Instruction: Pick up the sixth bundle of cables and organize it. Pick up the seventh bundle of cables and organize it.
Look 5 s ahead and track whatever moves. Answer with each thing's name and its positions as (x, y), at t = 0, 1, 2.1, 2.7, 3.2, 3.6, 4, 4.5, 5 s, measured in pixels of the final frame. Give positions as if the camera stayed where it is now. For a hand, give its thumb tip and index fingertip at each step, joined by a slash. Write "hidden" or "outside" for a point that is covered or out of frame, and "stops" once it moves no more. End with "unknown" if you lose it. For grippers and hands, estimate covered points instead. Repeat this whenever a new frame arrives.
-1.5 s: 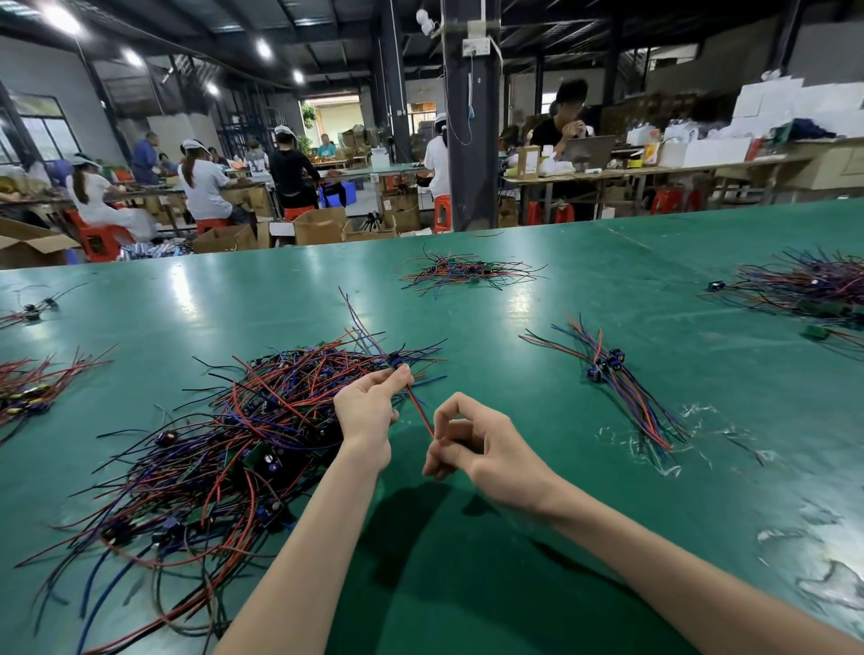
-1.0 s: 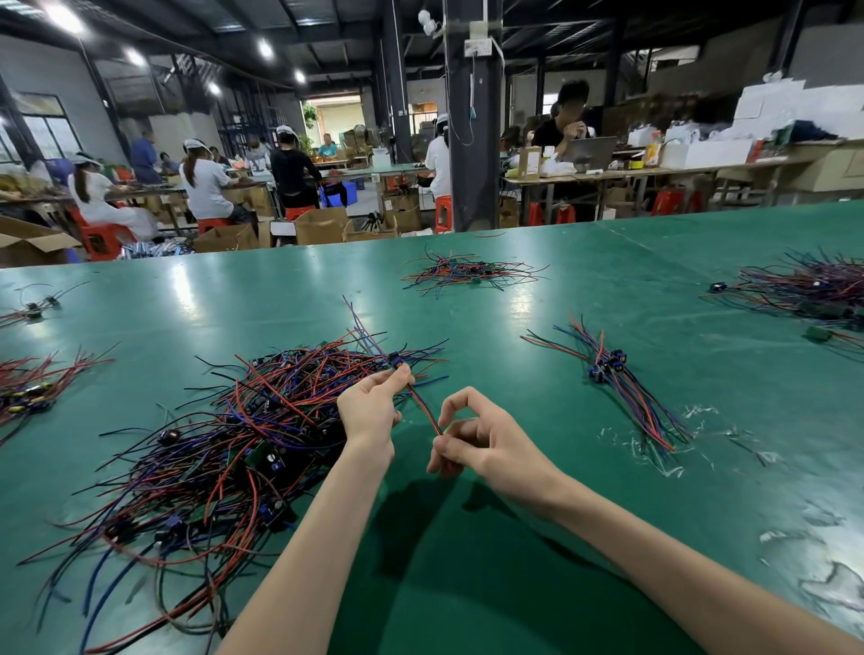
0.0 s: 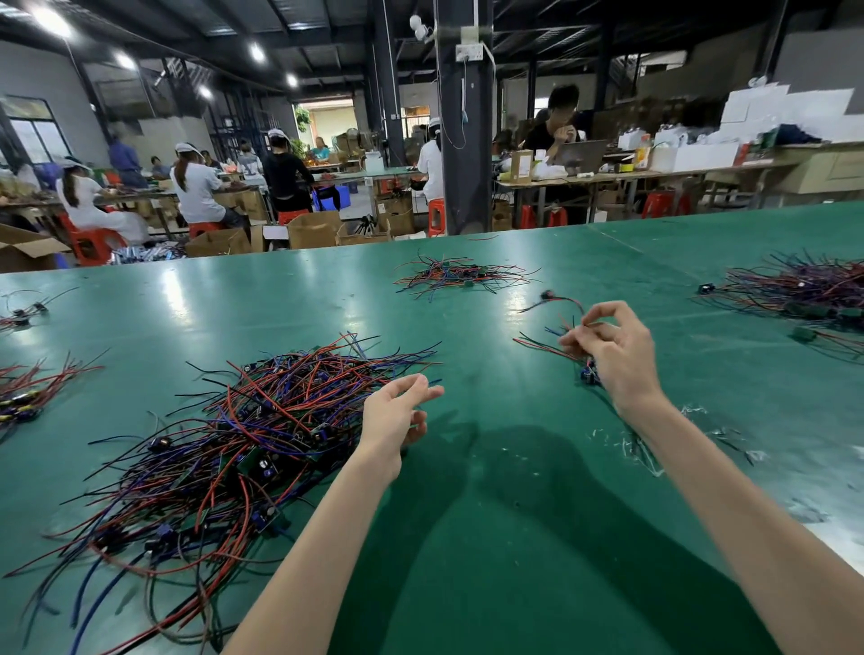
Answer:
red, black and blue wire cable with small module: (562, 301) (599, 373) hidden hidden hidden hidden hidden hidden hidden
left hand: (428, 375)/(427, 377) (428, 398)/(436, 389) (337, 401)/(340, 387) (315, 363)/(317, 365) (345, 382)/(348, 360) (354, 417)/(365, 416) (347, 397)/(342, 391) (332, 374)/(327, 373) (321, 325)/(313, 326)
right hand: (579, 335)/(585, 324) (626, 385)/(626, 393) (495, 412)/(482, 398) (492, 420)/(473, 407) (492, 420)/(473, 407) (493, 414)/(479, 399) (491, 418)/(475, 406) (486, 426)/(472, 416) (484, 429)/(472, 420)

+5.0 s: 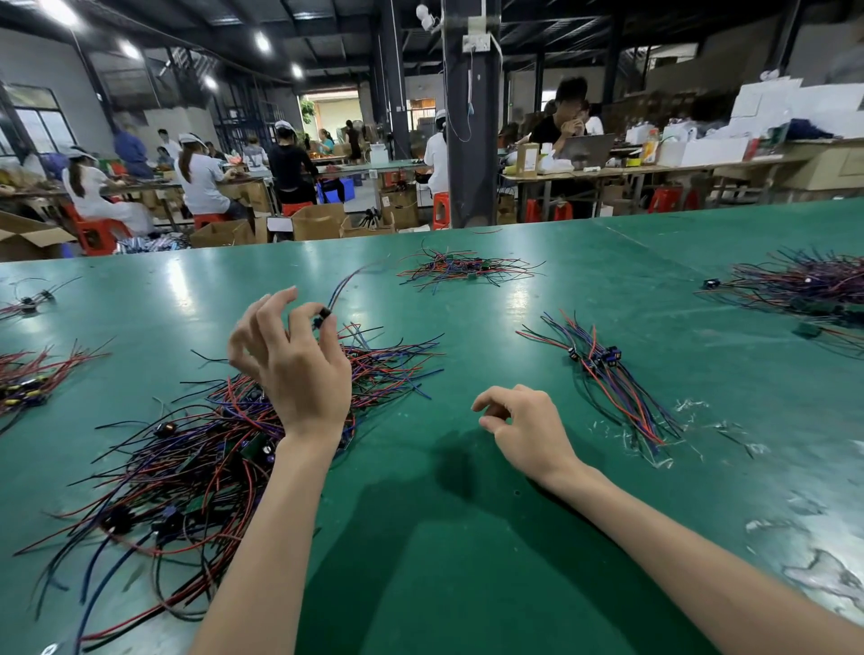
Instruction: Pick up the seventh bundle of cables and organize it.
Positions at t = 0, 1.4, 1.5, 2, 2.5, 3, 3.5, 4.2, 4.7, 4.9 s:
red, black and blue wire cable with small module: (321, 317) (515, 387) (509, 398) (490, 431) (486, 434) (484, 430) (489, 428) (484, 444) (481, 450) (481, 450)
left hand: (324, 313)/(316, 314) (506, 418)/(520, 424) (501, 404)/(512, 415) (482, 389)/(482, 388) (473, 390)/(469, 385) (460, 381)/(453, 384) (459, 365)/(453, 371) (446, 363)/(438, 379) (427, 355)/(427, 375) (428, 360)/(428, 368)
right hand: (485, 419)/(473, 410) (508, 366)/(509, 370) (496, 378)/(497, 381) (471, 409)/(457, 417) (469, 414)/(468, 435) (474, 419)/(469, 436) (478, 415)/(472, 432) (471, 428)/(466, 448) (469, 434)/(464, 455) (468, 438)/(464, 458)

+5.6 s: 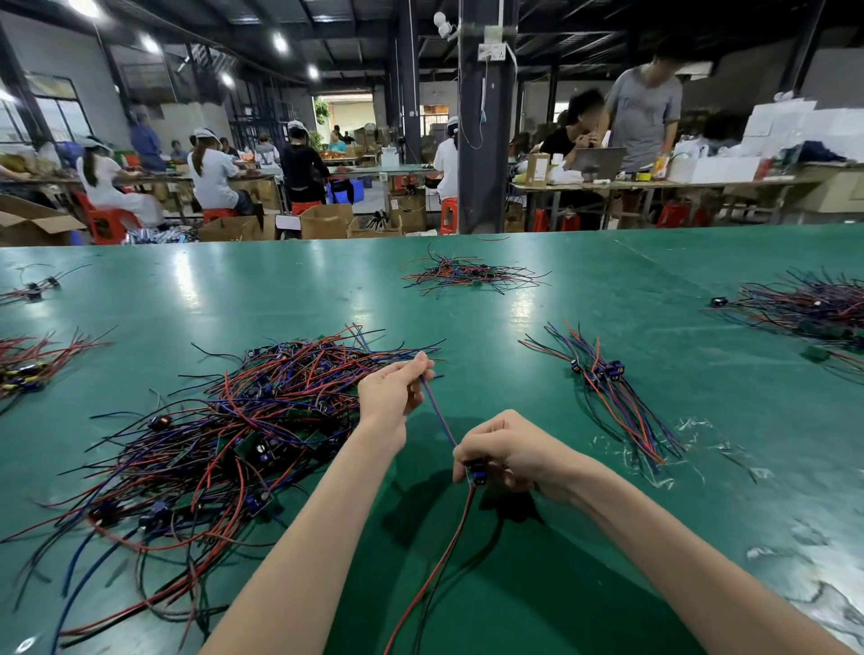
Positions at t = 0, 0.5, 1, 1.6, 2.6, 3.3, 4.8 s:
red, black and blue wire cable with small module: (477, 473) (492, 424) (512, 400) (484, 375) (484, 369) (446, 345) (591, 372)
left hand: (428, 358)/(431, 364) (453, 355)/(461, 374) (510, 408)/(514, 411) (494, 384)/(503, 394) (487, 382)/(492, 392) (457, 356)/(463, 362) (475, 381)/(487, 387)
right hand: (455, 453)/(454, 477) (481, 405)/(470, 416) (507, 374)/(495, 384) (482, 399)/(482, 403) (482, 411)/(477, 422) (467, 422)/(463, 436) (594, 379)/(590, 392)

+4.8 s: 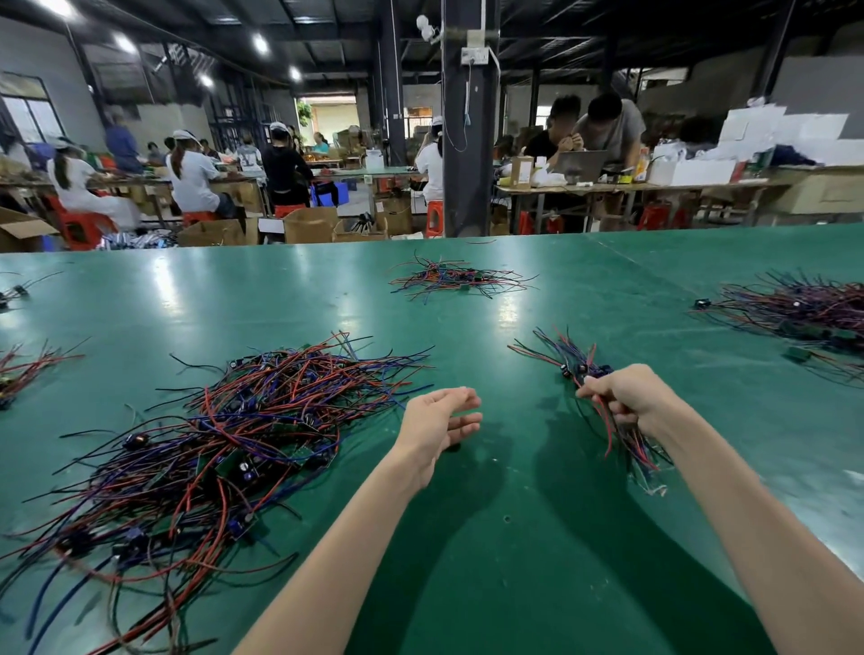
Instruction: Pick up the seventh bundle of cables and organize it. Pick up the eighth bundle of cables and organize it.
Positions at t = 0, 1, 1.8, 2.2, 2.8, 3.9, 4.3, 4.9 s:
red, black and blue wire cable with small module: hidden hidden hidden (403, 341) (478, 422) (497, 412) (491, 433) (490, 439)
left hand: (466, 390)/(477, 396) (339, 403)/(313, 379) (335, 374)/(333, 370) (402, 340)/(398, 339) (461, 358)/(473, 363) (506, 401)/(497, 424) (490, 397)/(490, 400) (475, 387)/(474, 398)
right hand: (584, 386)/(580, 398) (513, 410)/(520, 391) (497, 421)/(494, 407) (481, 412)/(479, 401) (477, 398)/(471, 394) (492, 394)/(489, 399) (478, 414)/(471, 420) (472, 423)/(469, 432)

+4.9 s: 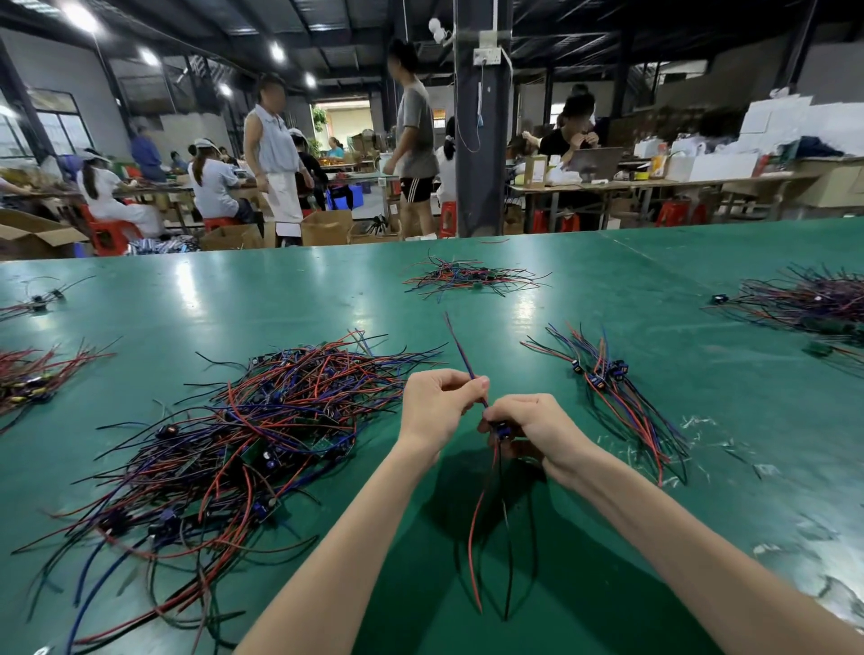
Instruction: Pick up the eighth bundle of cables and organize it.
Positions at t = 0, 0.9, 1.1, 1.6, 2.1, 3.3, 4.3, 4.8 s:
red, black and blue wire cable with small module: (502, 431) (487, 439) (500, 426) (502, 423) (485, 449) (521, 395) (433, 351) (427, 350)
left hand: (487, 380)/(486, 390) (423, 345)/(427, 361) (485, 375)/(486, 386) (494, 385)/(493, 392) (416, 357)/(414, 361) (526, 413)/(529, 420) (441, 357)/(444, 363) (434, 357)/(438, 363)
right hand: (484, 415)/(482, 423) (469, 423)/(469, 436) (482, 408)/(478, 416) (485, 407)/(481, 415) (463, 436)/(468, 450) (510, 367)/(496, 382) (445, 434)/(450, 445) (440, 450)/(443, 468)

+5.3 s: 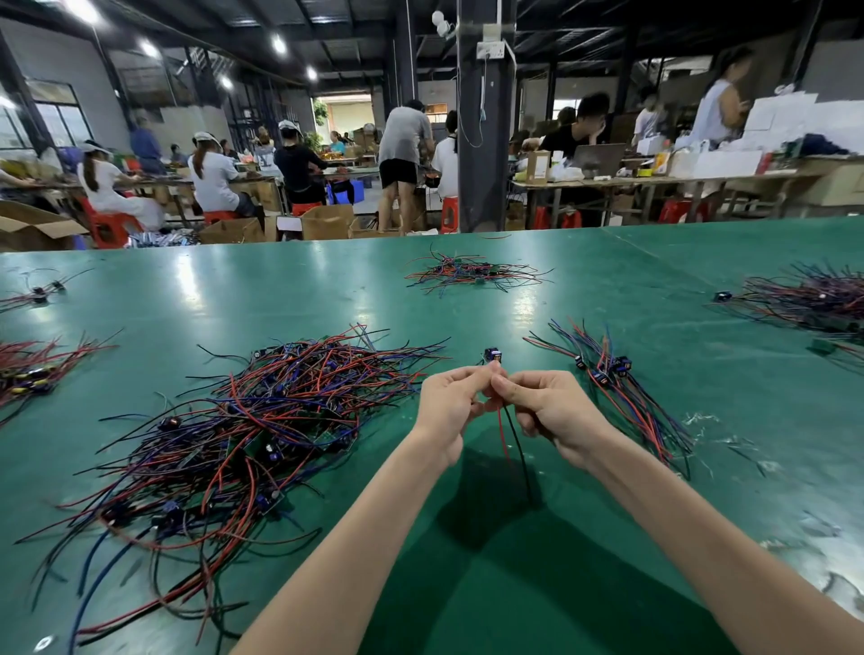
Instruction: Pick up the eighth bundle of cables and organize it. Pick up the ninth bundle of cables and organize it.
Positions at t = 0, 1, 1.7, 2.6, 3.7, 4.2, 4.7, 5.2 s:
red, black and blue wire cable with small module: (493, 358) (470, 350) (452, 346) (426, 339) (440, 343) (489, 365) (604, 363) hidden
left hand: (498, 365)/(505, 377) (476, 358)/(478, 368) (459, 351)/(461, 362) (433, 344)/(435, 350) (450, 348)/(455, 353) (492, 369)/(502, 385) (489, 382)/(509, 402) (496, 388)/(514, 409)
right hand: (489, 379)/(487, 397) (475, 419)/(467, 427) (472, 432)/(462, 439) (467, 450)/(449, 453) (480, 380)/(461, 424) (492, 391)/(493, 397) (618, 373)/(619, 377) (609, 382)/(610, 375)

